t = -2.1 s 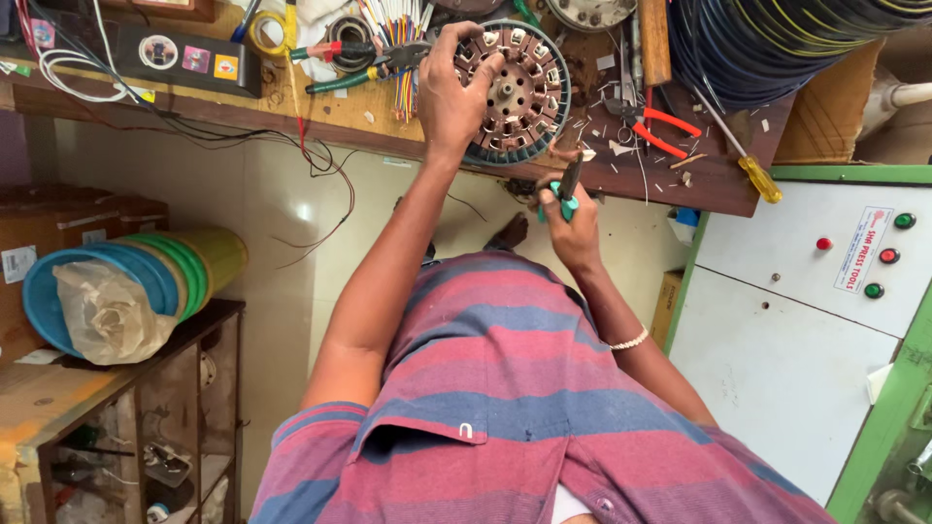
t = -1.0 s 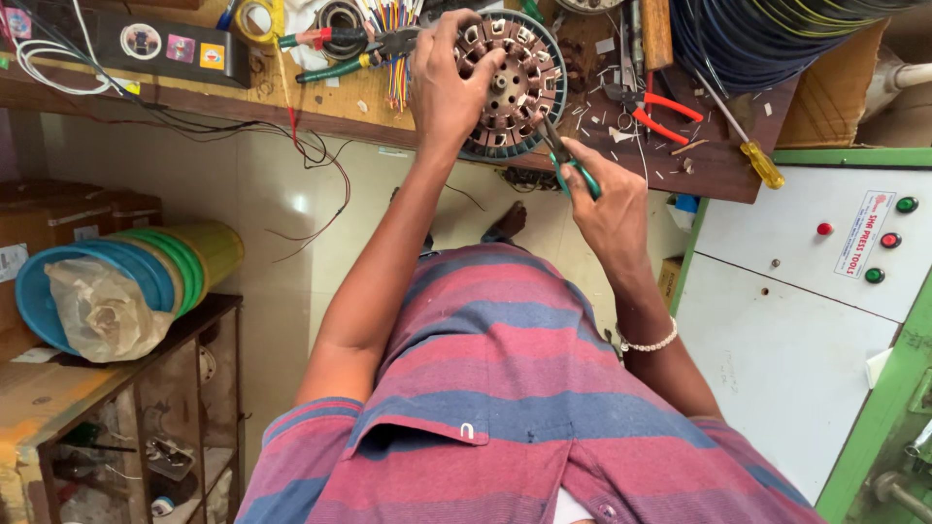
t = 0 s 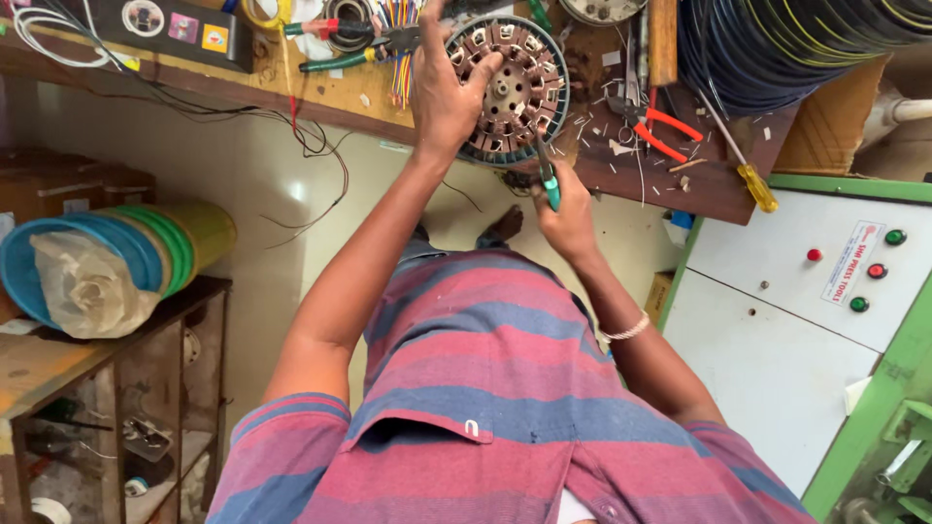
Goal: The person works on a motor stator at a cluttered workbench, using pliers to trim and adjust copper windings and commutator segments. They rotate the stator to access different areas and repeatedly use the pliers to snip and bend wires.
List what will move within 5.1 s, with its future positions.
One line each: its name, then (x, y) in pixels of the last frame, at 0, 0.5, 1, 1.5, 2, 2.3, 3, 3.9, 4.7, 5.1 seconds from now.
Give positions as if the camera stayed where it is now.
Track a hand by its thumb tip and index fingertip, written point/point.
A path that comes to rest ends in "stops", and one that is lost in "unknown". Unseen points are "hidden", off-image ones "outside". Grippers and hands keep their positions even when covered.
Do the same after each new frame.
teal-handled long-nose pliers: (548, 175) (549, 180) (588, 181) (607, 170) (587, 224) (610, 300) (603, 352) (605, 386) (617, 369) (616, 387)
round slotted motor stator with shaft: (504, 86) (497, 93) (497, 98) (472, 124) stops
left hand: (498, 59)/(443, 2) (496, 57)/(419, 3) (493, 62)/(417, 7) (400, 84)/(405, 88) (359, 304)/(355, 302) (384, 306)/(378, 299) (408, 381)/(404, 376) (417, 395)/(411, 390) (416, 388)/(413, 381) (417, 359)/(418, 354)
right hand: (531, 186)/(537, 165) (527, 198)/(542, 188) (572, 196)/(564, 199) (612, 180)/(612, 170) (584, 248)/(594, 207) (597, 294)/(596, 287) (591, 364)/(589, 327) (586, 391)/(591, 356) (614, 387)/(604, 344) (617, 389)/(613, 343)

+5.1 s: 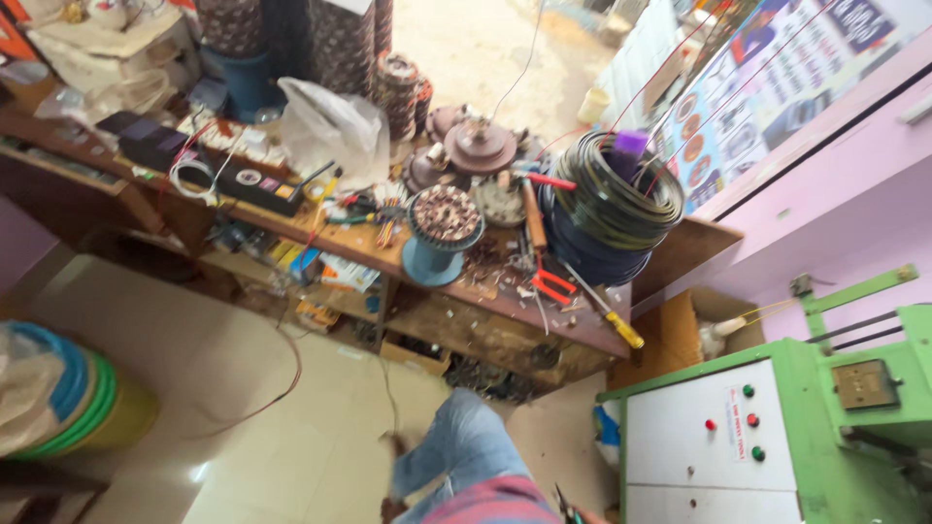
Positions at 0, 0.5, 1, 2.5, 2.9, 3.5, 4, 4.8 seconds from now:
teal-handled long-nose pliers: (568, 511) outside outside (614, 383) (560, 276) (549, 254) stops
round slotted motor stator with shaft: (446, 214) (446, 214) (446, 214) (446, 214) (446, 214) (446, 214) (440, 195) (447, 179)
left hand: (357, 477)/(357, 481) (335, 416)/(337, 426) (283, 434)/(289, 449) (471, 339)/(481, 334) (486, 256)/(483, 250) (452, 297)/(451, 296) (359, 294)/(359, 292) (403, 204)/(406, 201)

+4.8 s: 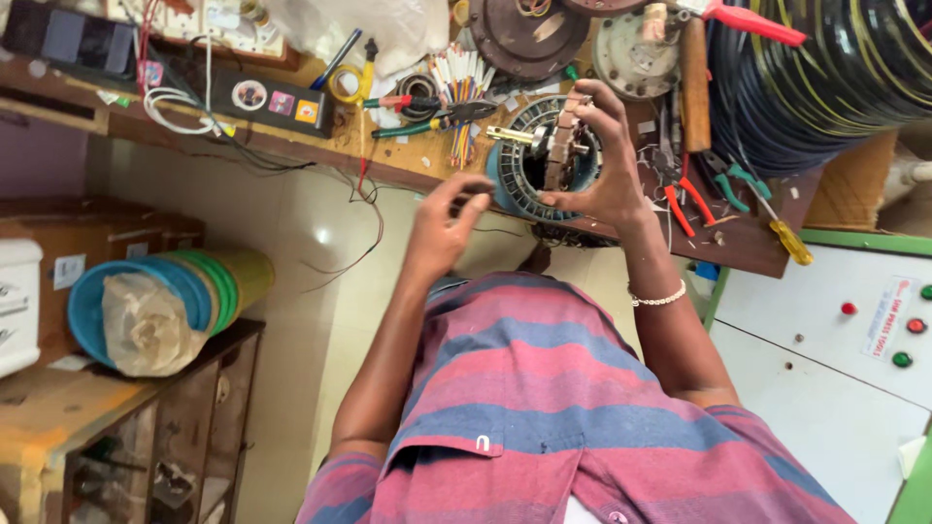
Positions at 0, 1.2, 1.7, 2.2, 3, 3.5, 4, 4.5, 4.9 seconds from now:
round slotted motor stator with shaft: (562, 146) (536, 146) (544, 152) (558, 149) (568, 141) (563, 138) (567, 137) (568, 136) (553, 140)
left hand: (482, 200)/(486, 186) (541, 147)/(541, 119) (523, 131)/(525, 121) (531, 169)/(520, 129) (540, 180)/(528, 141) (535, 151)/(540, 120) (504, 171)/(507, 166) (533, 195)/(524, 177) (575, 213)/(547, 159)
right hand: (539, 202)/(576, 113) (584, 171)/(577, 134) (587, 181)/(583, 162) (585, 189)/(578, 183) (582, 190)/(578, 186) (587, 179)/(581, 174) (549, 159)/(552, 109) (638, 149)/(628, 139) (671, 164)/(662, 163)

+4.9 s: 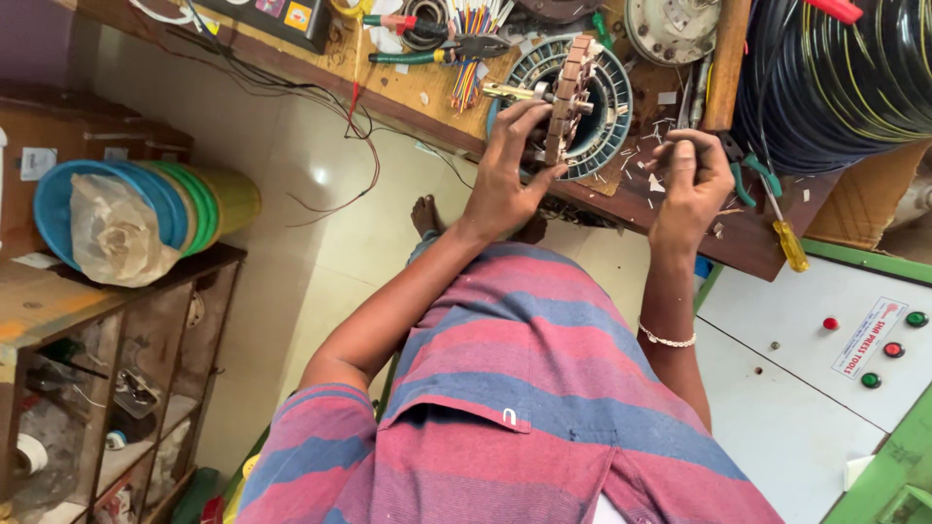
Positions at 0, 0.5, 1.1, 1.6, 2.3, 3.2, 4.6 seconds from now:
round slotted motor stator with shaft: (566, 102) (557, 85) (549, 80) (549, 88) (566, 114) (572, 102) (582, 101)
left hand: (566, 171)/(547, 101) (546, 133)/(537, 62) (542, 119)/(520, 32) (519, 96)/(523, 65) (547, 112)/(549, 93) (533, 132)/(537, 97) (561, 179)/(548, 123)
right hand: (680, 138)/(671, 136) (567, 103)/(585, 80) (560, 134)/(560, 89) (552, 146)/(556, 86) (526, 172)/(573, 72) (566, 165)/(576, 131) (560, 155)/(581, 139)

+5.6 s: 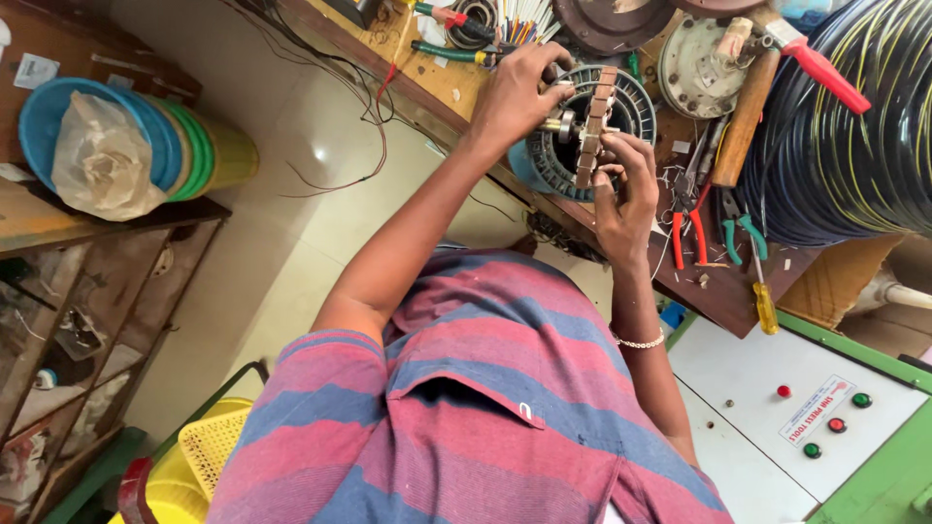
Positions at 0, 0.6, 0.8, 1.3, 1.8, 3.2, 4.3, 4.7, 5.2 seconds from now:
round slotted motor stator with shaft: (596, 127) (599, 128) (606, 122) (612, 109) (600, 102) (604, 121) (681, 150) (698, 147) (698, 143)
blue plastic spool stand: (585, 134) (585, 134) (585, 134) (585, 134) (585, 134) (589, 138) (621, 156) stops
left hand: (570, 85)/(563, 61) (560, 104)/(584, 88) (573, 143)/(586, 92) (572, 97)/(600, 73) (572, 105)/(584, 82) (540, 133)/(565, 123) (642, 139)/(657, 105) (655, 148)/(682, 124) (648, 134)/(661, 126)
right hand: (601, 175)/(607, 137) (609, 174)/(611, 147) (612, 169)/(616, 144) (591, 188)/(617, 132) (621, 177)/(639, 142) (639, 165)/(631, 157) (662, 194)/(686, 167) (671, 199)/(697, 155) (647, 208)/(701, 174)

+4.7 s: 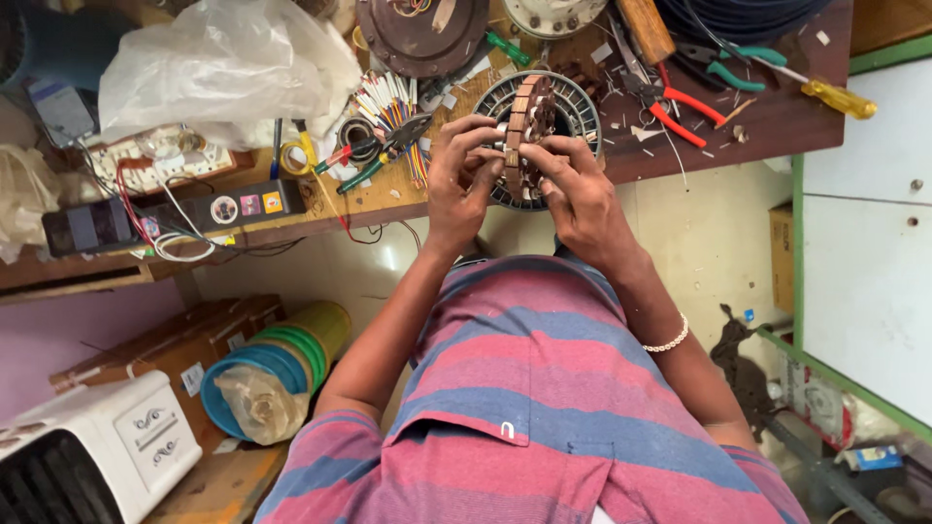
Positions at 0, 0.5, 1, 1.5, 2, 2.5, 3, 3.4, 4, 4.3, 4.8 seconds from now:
round slotted motor stator with shaft: (524, 137) (524, 131) (505, 136) (502, 149) (506, 142) (492, 141) (485, 149) (485, 155) (493, 151) (490, 151) (485, 151)
left hand: (500, 163)/(495, 135) (487, 156)/(487, 145) (504, 192)/(483, 150) (480, 163)/(478, 156) (483, 190)/(476, 164) (504, 188)/(476, 142) (484, 191)/(463, 149) (475, 183)/(422, 146) (468, 185)/(454, 162) (504, 215)/(467, 177) (498, 195)/(467, 147)
right hand: (546, 187)/(524, 149) (540, 204)/(542, 157) (551, 204)/(509, 162) (541, 205)/(510, 162) (541, 206)/(523, 175) (504, 169)/(505, 152) (521, 196)/(494, 163) (536, 204)/(508, 148) (536, 211)/(508, 175) (547, 213)/(508, 184) (512, 177)/(503, 153)

